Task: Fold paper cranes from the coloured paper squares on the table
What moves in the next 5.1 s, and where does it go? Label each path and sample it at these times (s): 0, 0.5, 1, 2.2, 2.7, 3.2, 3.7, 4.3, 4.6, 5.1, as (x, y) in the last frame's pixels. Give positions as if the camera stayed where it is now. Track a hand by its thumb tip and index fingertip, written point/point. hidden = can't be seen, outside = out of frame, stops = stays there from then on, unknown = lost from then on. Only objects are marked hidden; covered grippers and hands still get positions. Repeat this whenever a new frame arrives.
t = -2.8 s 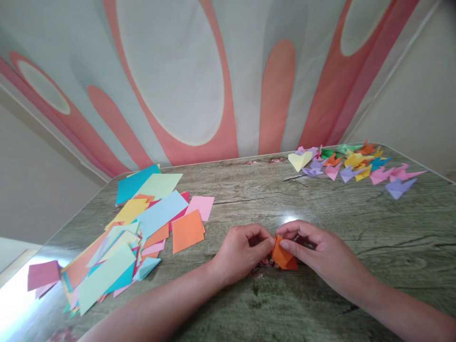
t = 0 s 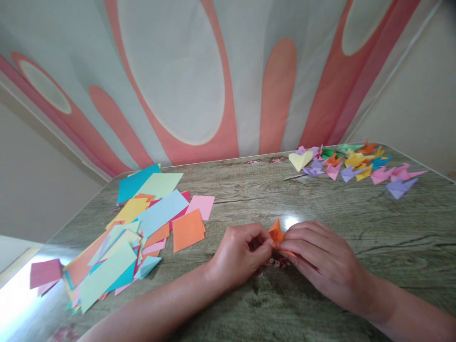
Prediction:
partly folded orange paper: (278, 237) (278, 236) (277, 238) (294, 266) (293, 263) (293, 264) (286, 265) (278, 262) (280, 247) (277, 241)
left hand: (269, 245)/(273, 252) (267, 244)/(270, 252) (269, 246)/(270, 254) (287, 256)/(288, 253) (280, 243)/(278, 247) (282, 246)/(275, 247) (281, 245)/(277, 247) (278, 250)/(276, 251) (282, 255)/(276, 244) (273, 247)/(272, 238)
right hand: (291, 252)/(278, 251) (293, 256)/(281, 255) (290, 258)/(280, 256) (282, 241)/(285, 246) (282, 245)/(282, 246) (283, 243)/(281, 248) (282, 244)/(282, 249) (283, 249)/(282, 254) (289, 240)/(285, 244) (289, 244)/(285, 246)

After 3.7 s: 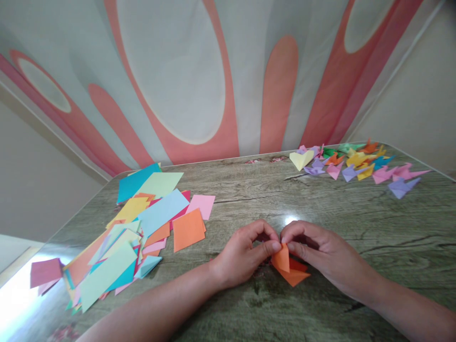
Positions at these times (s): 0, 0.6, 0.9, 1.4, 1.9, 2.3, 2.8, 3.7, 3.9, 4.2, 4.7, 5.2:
partly folded orange paper: (288, 265) (279, 262) (281, 247) (278, 241) (280, 239) (283, 245) (282, 241) (279, 237) (279, 235) (278, 233) (275, 240) (276, 237)
left hand: (283, 245)/(278, 247) (279, 250)/(278, 251) (283, 255)/(277, 244) (274, 247)/(273, 238) (274, 245)/(274, 243) (279, 249)/(279, 248) (277, 252)/(279, 255) (276, 248)/(276, 244) (275, 246)/(276, 245) (274, 246)/(276, 242) (275, 245)/(277, 242) (271, 239)/(279, 239)
right hand: (284, 244)/(284, 249) (284, 249)/(283, 254) (291, 240)/(287, 244) (290, 244)/(286, 246) (292, 241)/(287, 243) (291, 245)/(295, 255) (286, 247)/(282, 243) (289, 245)/(283, 249) (287, 246)/(282, 250) (288, 245)/(285, 250) stops

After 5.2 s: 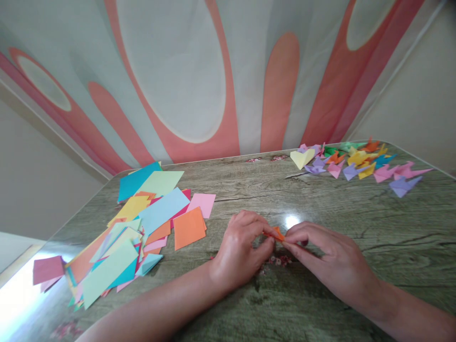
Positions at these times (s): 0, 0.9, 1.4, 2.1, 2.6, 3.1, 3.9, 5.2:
partly folded orange paper: (276, 235) (280, 250) (276, 238) (280, 235) (280, 229) (275, 226) (273, 227) (278, 245)
left hand: (271, 237)/(279, 237) (277, 242)/(278, 244) (273, 226)/(267, 233) (276, 231)/(268, 222) (274, 232)/(273, 222) (274, 230)/(268, 232) (271, 228)/(262, 230) (280, 245)/(276, 245)
right hand: (290, 244)/(288, 249) (283, 242)/(284, 248) (285, 240)/(286, 246) (293, 238)/(287, 241) (301, 241)/(292, 248) (286, 245)/(284, 237) (286, 239)/(283, 238) (283, 240)/(282, 247)

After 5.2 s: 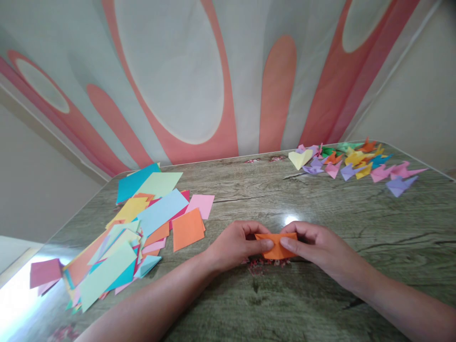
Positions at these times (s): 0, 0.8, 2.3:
partly folded orange paper: (276, 246) (278, 254) (273, 232)
left hand: (278, 246)/(274, 245) (281, 248)/(275, 253) (265, 230)/(263, 228)

